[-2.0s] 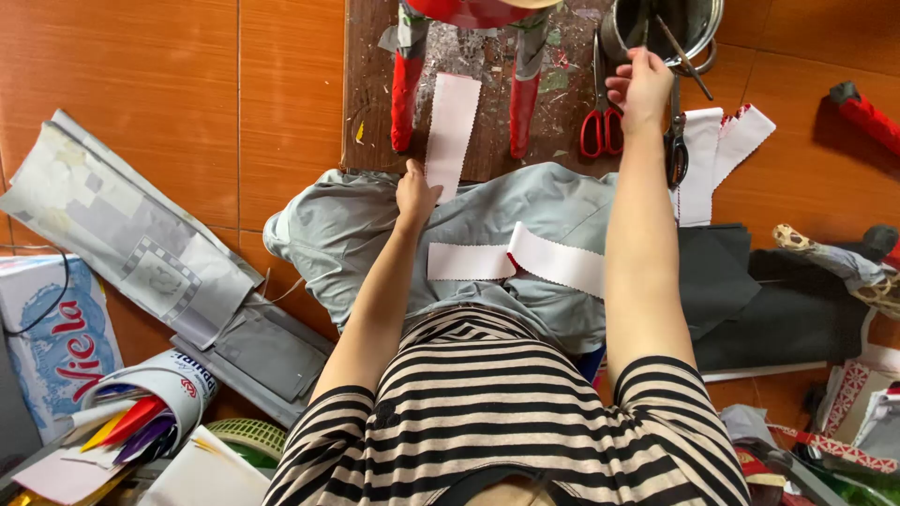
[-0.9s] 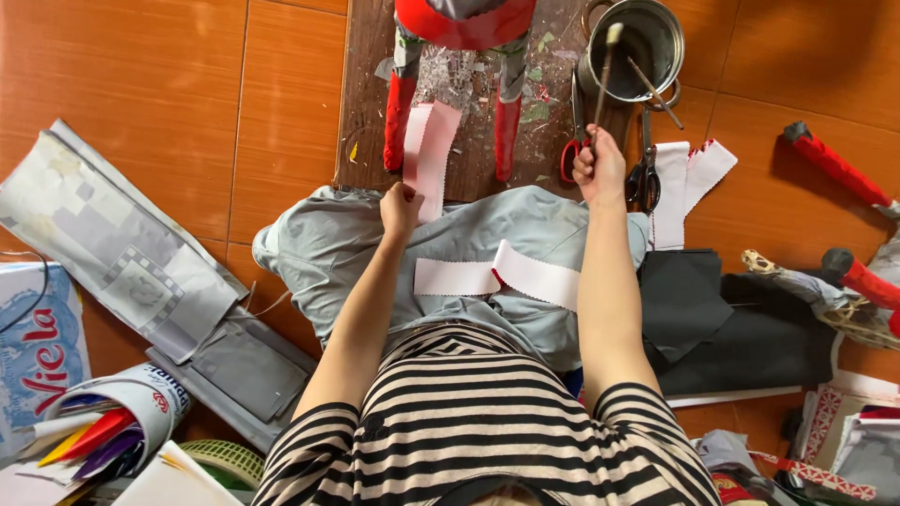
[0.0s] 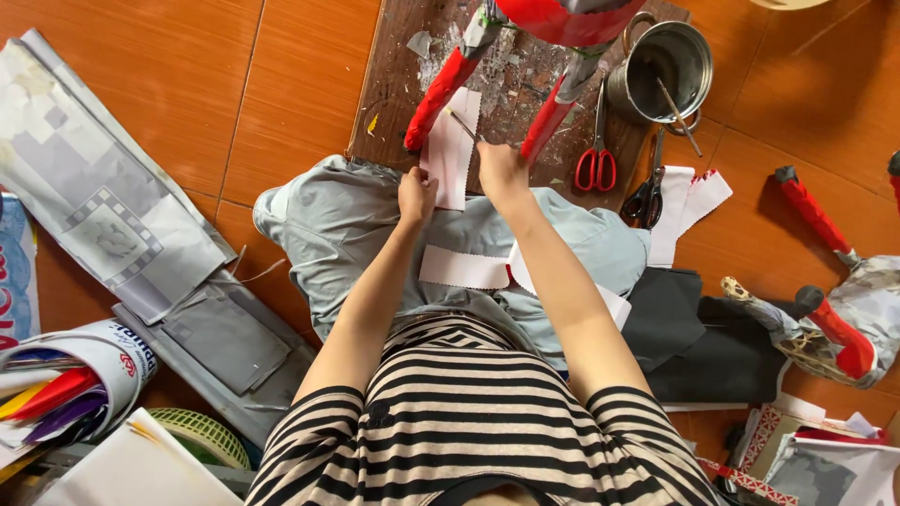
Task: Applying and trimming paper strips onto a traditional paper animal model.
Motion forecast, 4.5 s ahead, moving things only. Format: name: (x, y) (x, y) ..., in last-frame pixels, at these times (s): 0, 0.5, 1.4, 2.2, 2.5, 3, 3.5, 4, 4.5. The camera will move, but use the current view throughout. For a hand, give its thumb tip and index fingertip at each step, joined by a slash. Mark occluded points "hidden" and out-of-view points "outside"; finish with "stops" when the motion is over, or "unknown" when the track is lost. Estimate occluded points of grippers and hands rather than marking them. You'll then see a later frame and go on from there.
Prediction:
thin glue brush: (467, 128) (463, 171) (462, 148) (483, 164) (472, 228) stops
red and white paper strip: (447, 148) (438, 138) (440, 164) (444, 157) (459, 145) (463, 172) (487, 134) (573, 53) outside
left hand: (434, 178)/(424, 174) (440, 175)/(440, 170) (435, 194)/(450, 193) (421, 156)/(441, 141) (438, 147)/(458, 128) (430, 138)/(457, 150) (459, 135)/(470, 139) (440, 42)/(445, 12) outside
right hand: (486, 152)/(482, 151) (490, 203)/(481, 194) (487, 184)/(477, 167) (496, 213)/(492, 192) (478, 227)/(479, 220) (506, 174)/(507, 167) (529, 147)/(532, 141) (731, 90)/(737, 78) outside

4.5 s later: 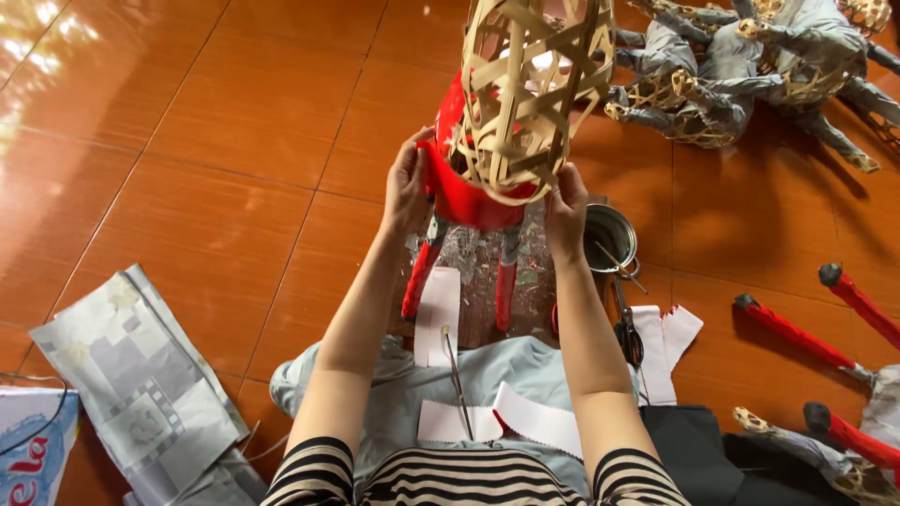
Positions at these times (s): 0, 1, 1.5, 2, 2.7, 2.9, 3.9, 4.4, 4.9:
thin glue brush: (457, 382) (457, 382) (457, 382) (457, 382) (448, 352) (446, 350) (451, 327) (452, 390) (451, 354)
red and white paper strip: (478, 207) (469, 210) (468, 202) (489, 180) hidden hidden hidden hidden hidden
red and white paper strip: (437, 316) (437, 316) (437, 316) (437, 316) (437, 316) (423, 299) (426, 318) (426, 329) (422, 330)
left hand: (424, 147)/(435, 132) (438, 152)/(454, 135) (438, 143)/(453, 120) (367, 225)/(367, 216) (436, 344)/(430, 337) (439, 342)/(435, 333) (450, 356)/(454, 343) (440, 340)/(450, 335) (432, 340)/(444, 330)
right hand: (548, 171)/(542, 167) (520, 189)/(511, 180) (522, 189)/(503, 182) (572, 258)/(571, 240) (463, 402)/(465, 363) (463, 402)/(464, 363) (482, 365)/(472, 341) (492, 414)/(488, 406) (512, 419)/(505, 409)

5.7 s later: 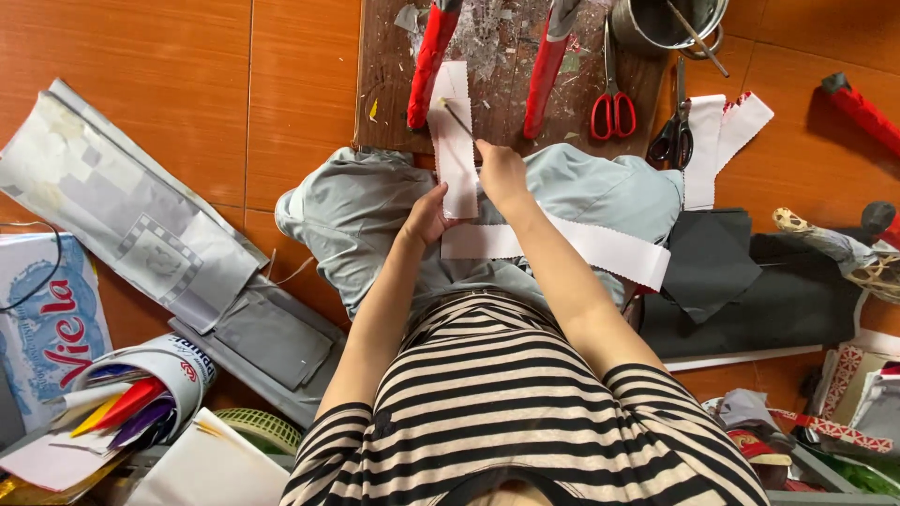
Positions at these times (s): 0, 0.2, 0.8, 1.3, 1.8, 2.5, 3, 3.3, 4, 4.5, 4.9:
thin glue brush: (460, 121) (484, 140) (614, 80) (639, 36) (659, 20) stops
red and white paper strip: (454, 152) (454, 154) (451, 151) (456, 160) (462, 146) (537, 63) outside outside outside outside outside
left hand: (445, 183)/(466, 184) (445, 180)/(466, 180) (444, 167)/(461, 164) (430, 152)/(448, 139) (436, 145)/(468, 144) (410, 68)/(402, 53) outside outside outside outside outside
right hand: (484, 154)/(476, 145) (511, 169)/(501, 151) (588, 152)/(601, 126) (617, 74)/(636, 42) (499, 153)/(491, 147) (681, 42)/(674, 39) outside outside outside outside outside

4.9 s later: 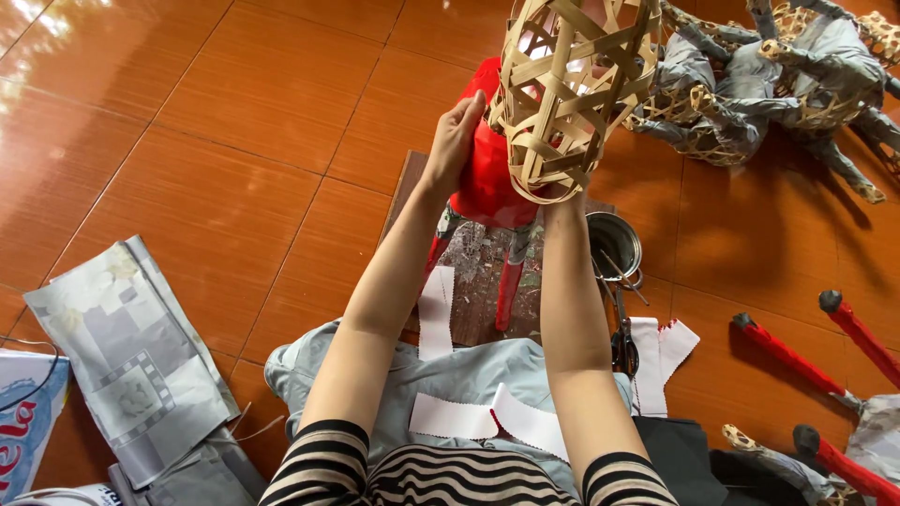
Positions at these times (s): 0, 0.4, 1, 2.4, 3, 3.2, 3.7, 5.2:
thin glue brush: (600, 260) (600, 260) (600, 260) (600, 260) (578, 257) (574, 261) (591, 267) (476, 330)
red and white paper strip: (436, 312) (436, 312) (436, 312) (436, 288) (444, 298) (448, 298) (477, 284) (458, 297)
left hand: (478, 95)/(499, 106) (489, 98)/(507, 108) (429, 117)/(453, 93) (442, 324)/(418, 315) (440, 324)/(438, 318) (441, 314)/(440, 303) (465, 296)/(468, 289) (450, 315)/(461, 313)
right hand: (541, 124)/(555, 102) (548, 116)/(556, 94) (578, 160)/(564, 129) (545, 272)/(546, 265) (581, 286)/(586, 281) (574, 289)/(577, 293) (595, 301)/(578, 305) (510, 370)/(500, 355)

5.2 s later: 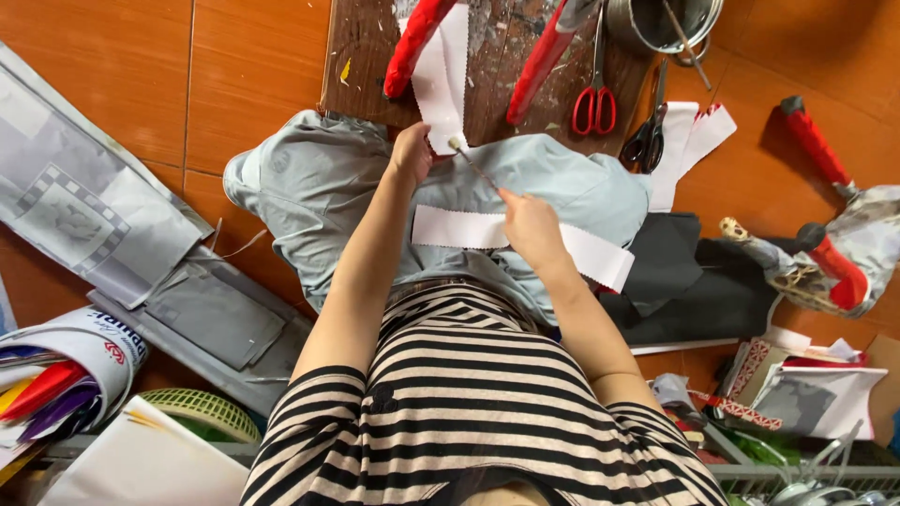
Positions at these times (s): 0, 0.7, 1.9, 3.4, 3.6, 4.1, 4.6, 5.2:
thin glue brush: (477, 167) (473, 113) (689, 103) (716, 96) stops
red and white paper strip: (436, 91) (439, 126) (431, 151) (418, 168) (420, 168) (428, 164) (454, 170) (484, 181)
left hand: (430, 123)/(443, 119) (427, 152)/(446, 152) (412, 157)/(426, 152) (394, 156)/(413, 150) (394, 156)/(418, 149) (402, 147)/(425, 141) (431, 153)/(451, 147) (444, 163)/(467, 159)
right hand: (512, 210)/(500, 190) (492, 154)/(481, 133) (617, 112)/(647, 79) (401, 179)/(399, 159) (403, 176)/(406, 158) (406, 170)/(412, 146) (506, 173)/(504, 161) (499, 213)/(501, 210)

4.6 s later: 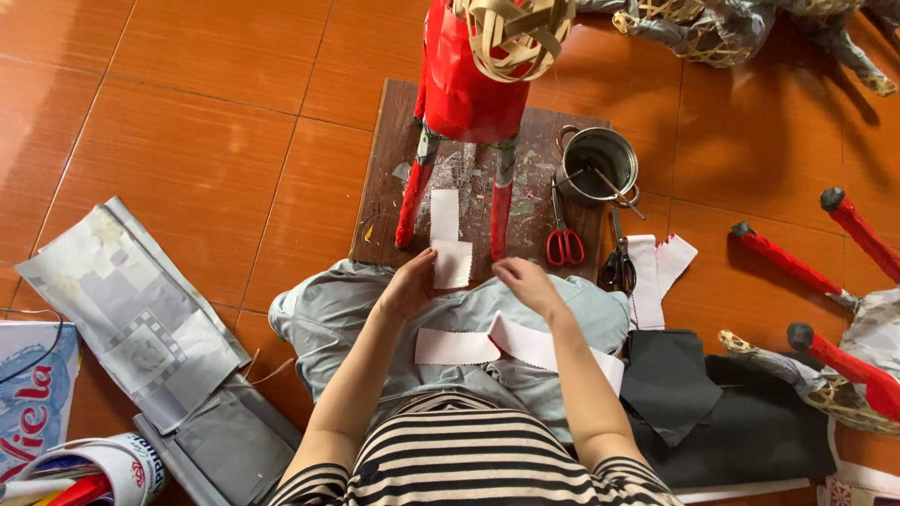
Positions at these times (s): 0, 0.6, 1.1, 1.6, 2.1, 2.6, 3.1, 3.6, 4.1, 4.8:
red and white paper strip: (451, 264) (469, 264) (473, 266) (466, 275) (465, 261) (476, 243) (484, 225) (495, 153) (497, 54) (492, 21)
left hand: (433, 251)/(449, 248) (442, 256)/(460, 256) (457, 276)/(454, 245) (456, 276)/(457, 268) (440, 252)/(440, 246) (425, 233)/(429, 226) (412, 220)/(416, 214) (397, 141)/(401, 138) outside outside
right hand: (496, 270)/(496, 265) (479, 283)/(476, 276) (487, 275)/(486, 267) (470, 284)/(477, 245) (487, 278)/(488, 268) (525, 256)/(525, 248) (552, 232)/(552, 226) (587, 159)/(588, 153) (567, 3)/outside outside

